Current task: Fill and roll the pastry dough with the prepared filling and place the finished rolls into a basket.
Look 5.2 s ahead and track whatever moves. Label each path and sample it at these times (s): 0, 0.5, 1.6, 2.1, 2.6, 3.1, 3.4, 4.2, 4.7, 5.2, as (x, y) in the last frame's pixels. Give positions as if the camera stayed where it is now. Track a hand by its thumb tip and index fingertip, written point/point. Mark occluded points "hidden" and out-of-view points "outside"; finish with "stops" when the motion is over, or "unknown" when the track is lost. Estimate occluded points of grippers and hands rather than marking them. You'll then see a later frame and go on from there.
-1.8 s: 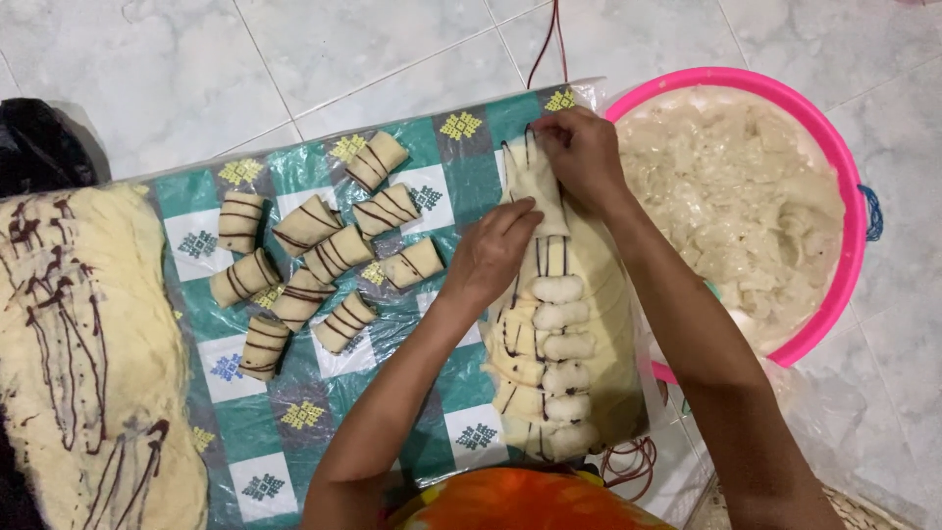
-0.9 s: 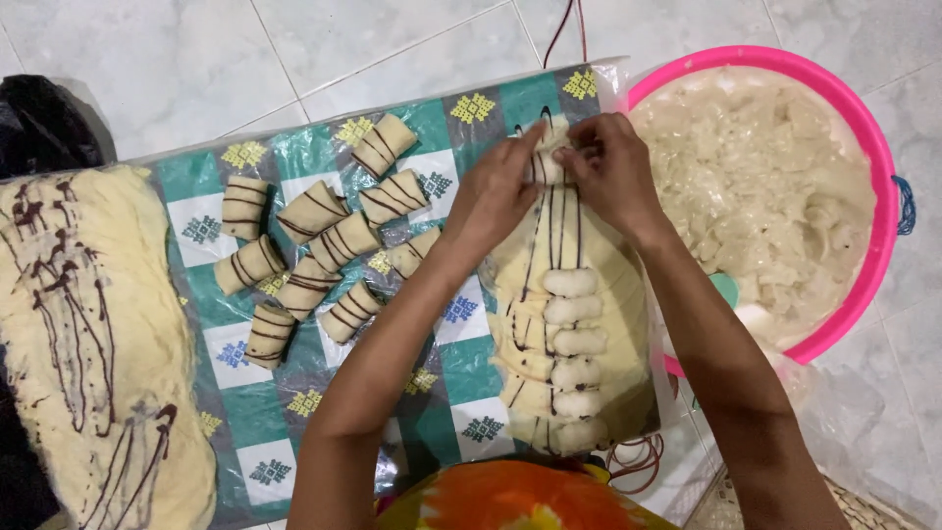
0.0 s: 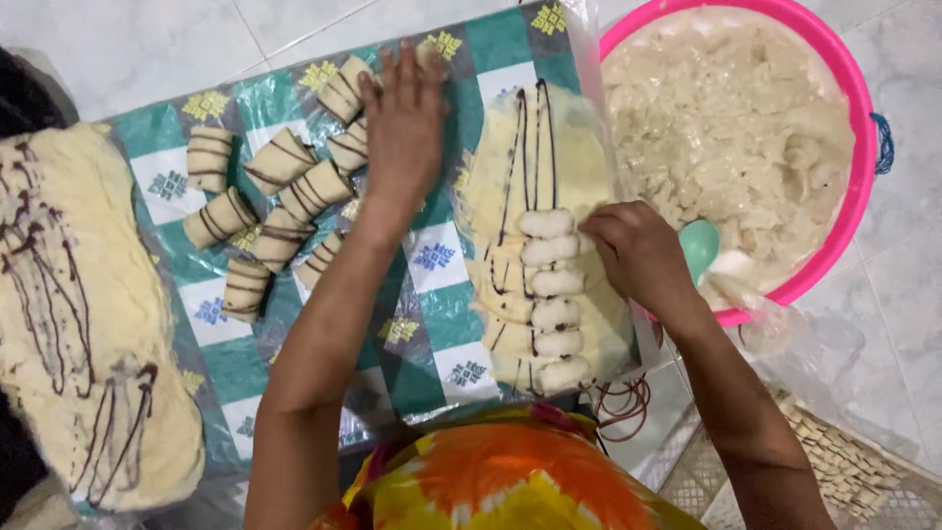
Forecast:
chocolate-striped pastry roll: (427, 59) (412, 77) stops
chocolate-striped pastry roll: (546, 218) (545, 218) (529, 189) (550, 184) (540, 172) (530, 158) (543, 178) (551, 89) (483, 47) (483, 47)
left hand: (428, 105)/(437, 51) (523, 236)/(510, 242) (490, 206)/(475, 226) (558, 208)/(553, 203) (529, 207)/(541, 186) (532, 210)/(538, 193) (536, 198)/(534, 174) (542, 98)/(551, 51) (518, 205)/(508, 190) (529, 264)/(514, 268)
right hand: (591, 234)/(582, 230) (571, 230)/(584, 219) (606, 180)/(620, 191) (613, 186)/(619, 187) (555, 184)/(559, 188) (536, 107)/(535, 93) (545, 194)/(547, 152) (558, 84)/(560, 51) (584, 262)/(582, 251) (575, 257)/(582, 247)

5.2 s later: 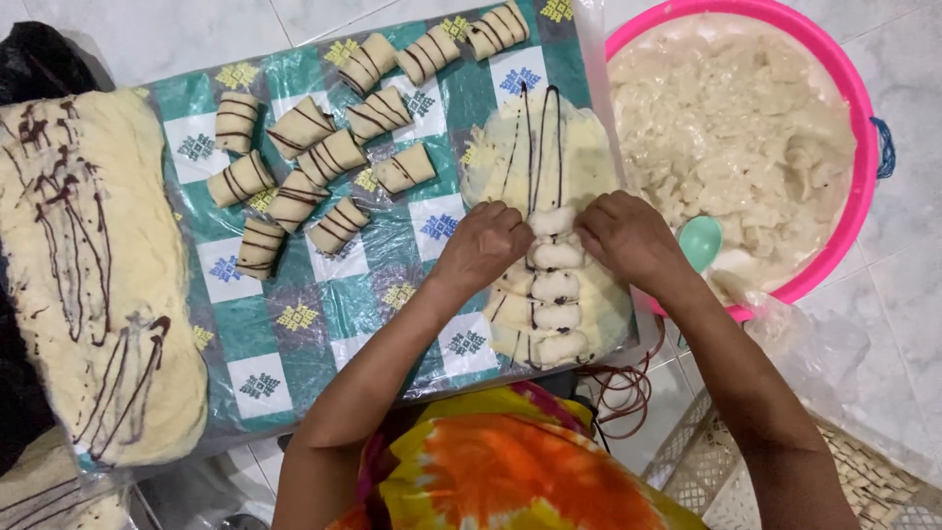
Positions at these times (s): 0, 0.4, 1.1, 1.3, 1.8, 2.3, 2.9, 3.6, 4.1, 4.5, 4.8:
chocolate-striped pastry roll: (551, 218) (558, 186) (544, 182) (552, 182) (549, 164) (548, 154) (549, 153) (545, 150) (544, 142) (545, 102) (558, 79)
left hand: (532, 235)/(517, 238) (544, 183)/(542, 167) (502, 189)/(485, 217) (519, 186)/(510, 192) (542, 199)/(553, 166) (540, 177)/(554, 159) (538, 187)/(545, 180) (535, 197)/(535, 188) (536, 152)/(532, 131) (531, 105)/(527, 62) (550, 89)/(563, 48)
right hand: (576, 228)/(583, 220) (567, 170)/(578, 160) (611, 176)/(621, 184) (598, 181)/(614, 194) (546, 203)/(553, 195) (571, 100)/(569, 91) (564, 109)/(562, 104) (553, 105)/(549, 99) (553, 150)/(559, 128) (549, 116)/(565, 77) (612, 85)/(607, 84)

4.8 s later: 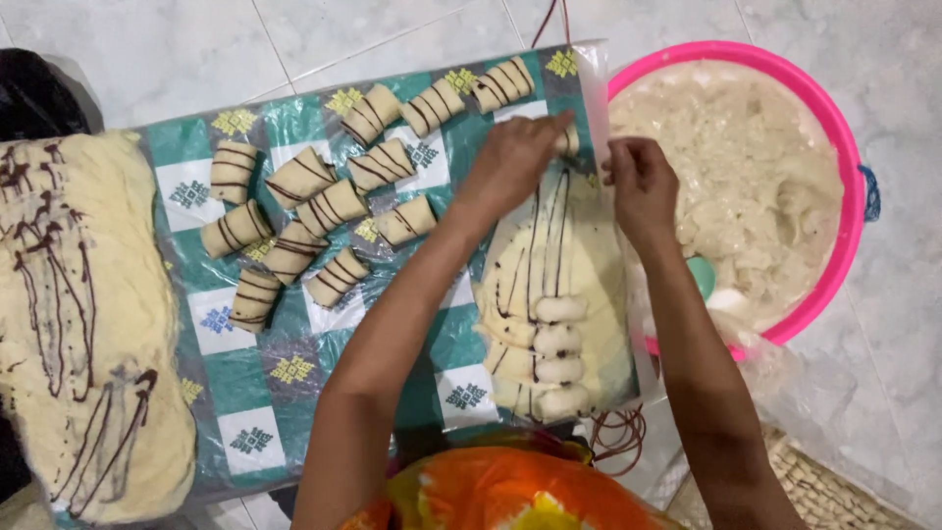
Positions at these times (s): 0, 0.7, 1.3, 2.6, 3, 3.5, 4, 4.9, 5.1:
chocolate-striped pastry roll: (564, 140) (529, 113) stops
chocolate-striped pastry roll: (558, 303) (559, 305) (559, 270) (570, 268) (572, 271) (570, 268) (564, 259) (556, 247) (554, 244)
left hand: (555, 149)/(570, 112) (540, 331)/(532, 329) (540, 297)/(544, 292) (564, 294)/(557, 298) (561, 278)/(569, 255) (571, 239)/(578, 237) (562, 287)/(565, 271) (554, 292)/(561, 278) (552, 293)/(560, 272)
right hand: (618, 152)/(613, 149) (587, 325)/(591, 317) (583, 270)/(590, 258) (607, 283)/(617, 280) (610, 282)/(617, 280) (603, 280)/(612, 280) (574, 288)/(579, 283) (571, 192)/(566, 185) (581, 231)/(575, 208)

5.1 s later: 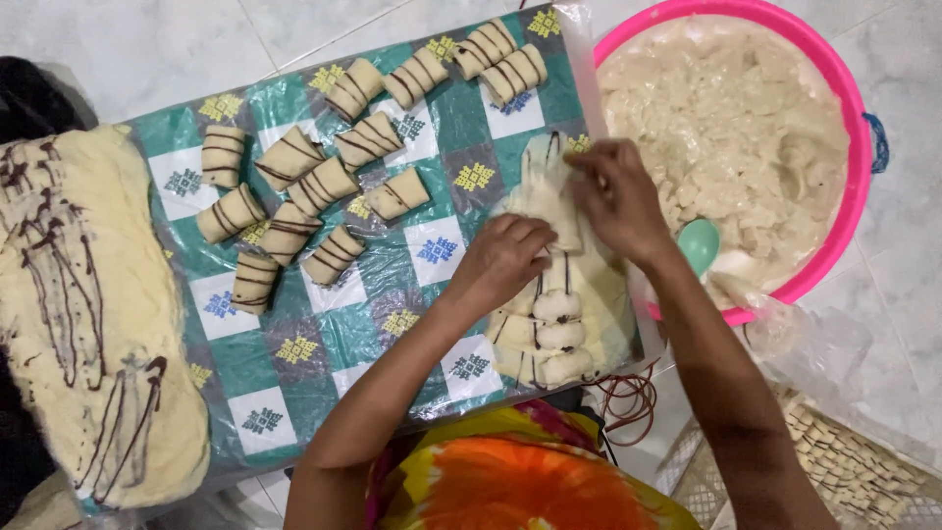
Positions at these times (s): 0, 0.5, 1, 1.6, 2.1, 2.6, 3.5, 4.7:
chocolate-striped pastry roll: (548, 209) (551, 186) (570, 142) (463, 132) stops
chocolate-striped pastry roll: (556, 306) (556, 306) (556, 306) (557, 303) (553, 278) (554, 275) (570, 260) (551, 238)
left hand: (549, 259)/(555, 237) (537, 202)/(537, 146) (566, 160)/(579, 117) (536, 318)/(525, 320) (541, 284)/(535, 285) (551, 318)/(530, 260) (566, 293)/(566, 283) (549, 292)/(554, 267)
right hand: (572, 191)/(565, 168) (559, 192)/(568, 163) (612, 138)/(606, 127) (588, 322)/(588, 317) (577, 274)/(586, 270) (573, 310)/(575, 265) (605, 275)/(614, 274) (579, 246)/(577, 221)

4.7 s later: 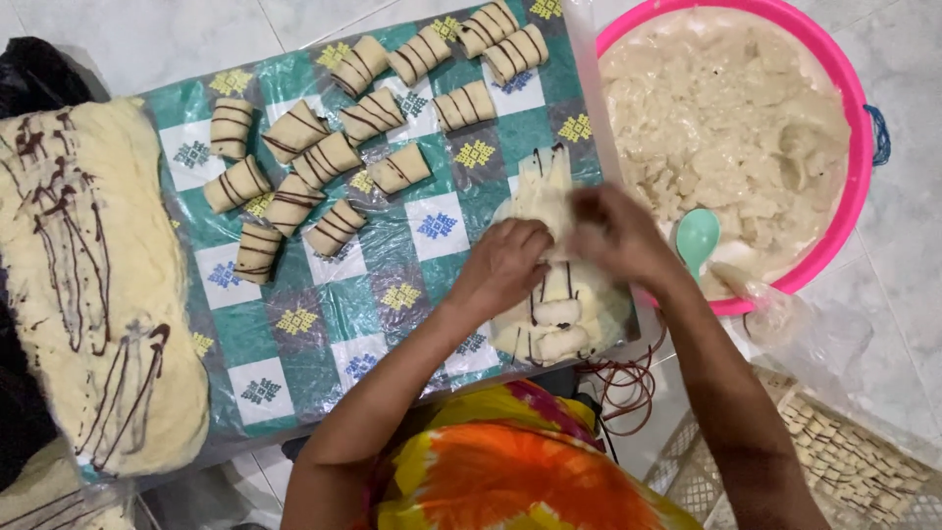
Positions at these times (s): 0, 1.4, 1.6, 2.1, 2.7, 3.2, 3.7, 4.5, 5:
chocolate-striped pastry roll: (546, 213) (512, 110) stops
chocolate-striped pastry roll: (555, 311) (555, 307) (553, 307) (551, 288) (550, 288) (549, 280) (552, 258) (552, 247) (552, 231)
left hand: (544, 267)/(549, 242) (538, 325)/(523, 323) (533, 328)/(525, 331) (531, 302)/(533, 295) (548, 331)/(527, 278) (512, 290)/(503, 298) (554, 306)/(556, 281) (555, 306)/(556, 287) (543, 262)/(552, 211)
right hand: (572, 217)/(571, 193) (593, 325)/(589, 316) (588, 322)/(588, 317) (579, 286)/(586, 282) (575, 319)/(577, 276) (601, 283)/(619, 291) (563, 300)/(564, 293) (569, 203)/(568, 199) (561, 245)/(566, 224)

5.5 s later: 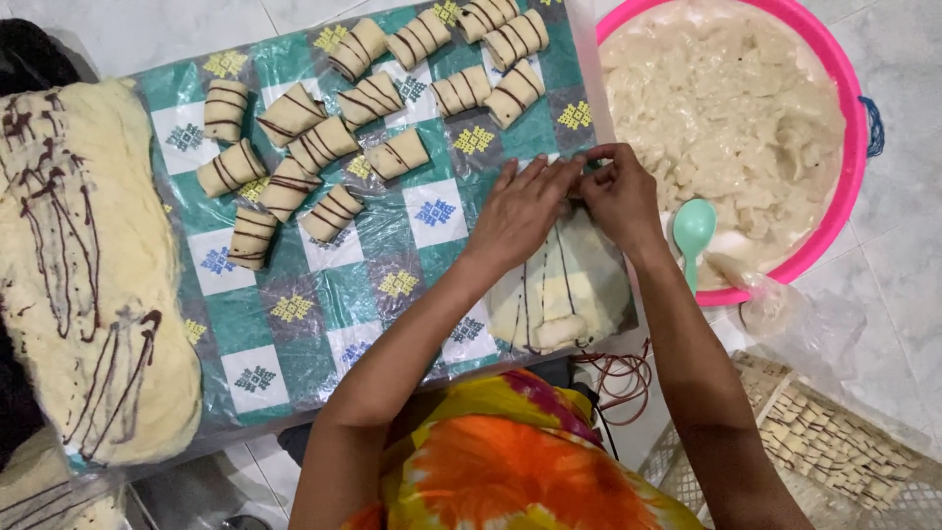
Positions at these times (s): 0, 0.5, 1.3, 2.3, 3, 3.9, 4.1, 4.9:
chocolate-striped pastry roll: (571, 188) (467, 133) stops
chocolate-striped pastry roll: (558, 327) (561, 321) (558, 291) (565, 264) (548, 261) (547, 248) (551, 243) (402, 110)
left hand: (561, 197)/(575, 156) (551, 327)/(532, 319) (567, 346)/(557, 297) (561, 325)/(559, 317) (552, 316)/(559, 308) (540, 282)/(544, 251) (541, 275)/(540, 227) (404, 121)/(397, 95)
right hand: (577, 173)/(590, 157) (584, 351)/(584, 340) (577, 320)/(571, 287) (604, 305)/(610, 302) (568, 236)/(571, 224) (558, 267)/(557, 252) (554, 273)/(563, 241) (494, 154)/(509, 157)

